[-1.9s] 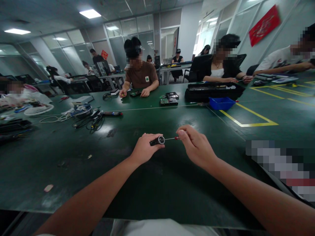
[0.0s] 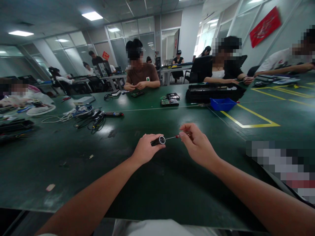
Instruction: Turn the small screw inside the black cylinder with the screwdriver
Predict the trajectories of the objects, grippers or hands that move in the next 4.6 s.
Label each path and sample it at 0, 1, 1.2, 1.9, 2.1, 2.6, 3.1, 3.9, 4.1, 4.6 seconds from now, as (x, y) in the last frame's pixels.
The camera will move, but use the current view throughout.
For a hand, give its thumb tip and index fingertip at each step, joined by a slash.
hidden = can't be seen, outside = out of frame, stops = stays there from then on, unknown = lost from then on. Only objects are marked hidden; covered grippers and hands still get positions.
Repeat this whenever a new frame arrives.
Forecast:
black cylinder with silver rim: (158, 141) (158, 142) (158, 142) (159, 142) (159, 142) (158, 139) (152, 139) (157, 146) (157, 146) hidden
left hand: (164, 146)/(164, 136) (164, 146)/(164, 136) (164, 146)/(164, 136) (164, 146)/(165, 136) (164, 146)/(165, 137) (164, 143)/(163, 134) (160, 139)/(160, 139) (160, 147)/(161, 144) (160, 147)/(160, 146) (147, 129)/(151, 130)
right hand: (180, 133)/(179, 131) (180, 133)/(177, 134) (180, 132)/(178, 129) (186, 126)/(184, 129) (183, 129)/(181, 132) stops

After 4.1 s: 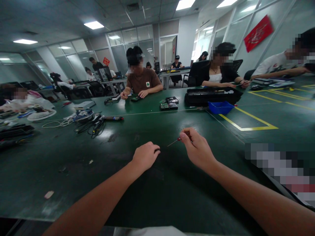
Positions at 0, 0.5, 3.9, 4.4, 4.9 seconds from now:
black cylinder with silver rim: (157, 151) hidden hidden hidden (48, 148)
left hand: (159, 151)/(160, 150) (147, 134)/(150, 134) unknown
right hand: (181, 133)/(179, 136) (181, 134)/(179, 136) (178, 135)/(177, 138) (178, 136)/(176, 138) (175, 138)/(173, 139)

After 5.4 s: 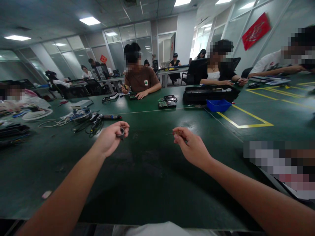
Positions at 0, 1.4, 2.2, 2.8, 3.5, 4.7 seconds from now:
black cylinder with silver rim: (121, 132) (153, 145) (154, 147) stops
small red-handled screwdriver: (181, 138) (170, 141) (172, 142) (175, 138) (173, 138) (173, 143)
left hand: (122, 135)/(127, 127) (158, 150)/(160, 139) (158, 152)/(161, 141) stops
right hand: (175, 136)/(172, 131) (172, 138)/(174, 141) (175, 137)/(169, 134) (179, 129)/(176, 134) (175, 132)/(175, 137) (174, 138)/(170, 134)

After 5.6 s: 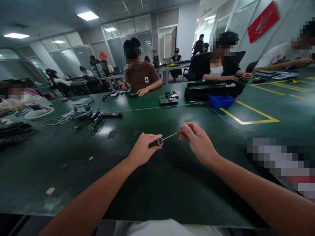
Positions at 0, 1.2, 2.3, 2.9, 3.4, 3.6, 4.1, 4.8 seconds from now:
small red-handled screwdriver: (177, 133) (175, 139) (178, 134) (175, 135) (175, 135) (175, 135) (175, 138) (174, 139)
right hand: (182, 125)/(179, 129) (178, 134)/(173, 132) (186, 122)/(182, 128) (180, 128)/(177, 131) (179, 129)/(177, 132) (179, 128)/(177, 132) (177, 136)/(173, 134) (178, 134)/(174, 129)

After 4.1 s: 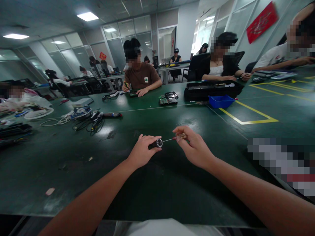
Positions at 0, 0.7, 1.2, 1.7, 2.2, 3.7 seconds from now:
black cylinder with silver rim: (156, 144) (155, 144) (157, 144) (152, 137) (170, 160) hidden
small red-handled screwdriver: (174, 138) (174, 139) (177, 134) (178, 131) (179, 130) (177, 132)
small round metal insert: (159, 143) (159, 142) (161, 143) (179, 159) (179, 159) hidden
left hand: (160, 148)/(162, 138) (159, 147)/(161, 137) (159, 147)/(162, 137) (155, 140)/(157, 131) (176, 163)/(178, 159) unknown
right hand: (177, 136)/(173, 134) (177, 134)/(173, 130) (183, 124)/(181, 128) (185, 126)/(182, 127) (187, 125)/(184, 125) (183, 127)/(180, 127)

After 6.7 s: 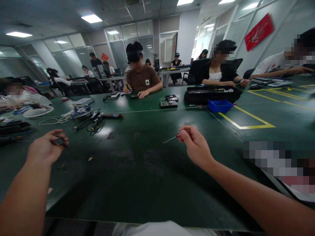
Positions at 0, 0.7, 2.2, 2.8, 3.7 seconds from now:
black cylinder with silver rim: hidden (151, 137) (156, 144) (156, 145) (158, 145)
small red-handled screwdriver: (176, 137) (181, 131) (173, 140) (173, 143) (177, 139)
right hand: (181, 131)/(179, 132) (189, 127)/(186, 126) (176, 140)/(173, 139) (176, 138)/(171, 140) (183, 128)/(179, 134)

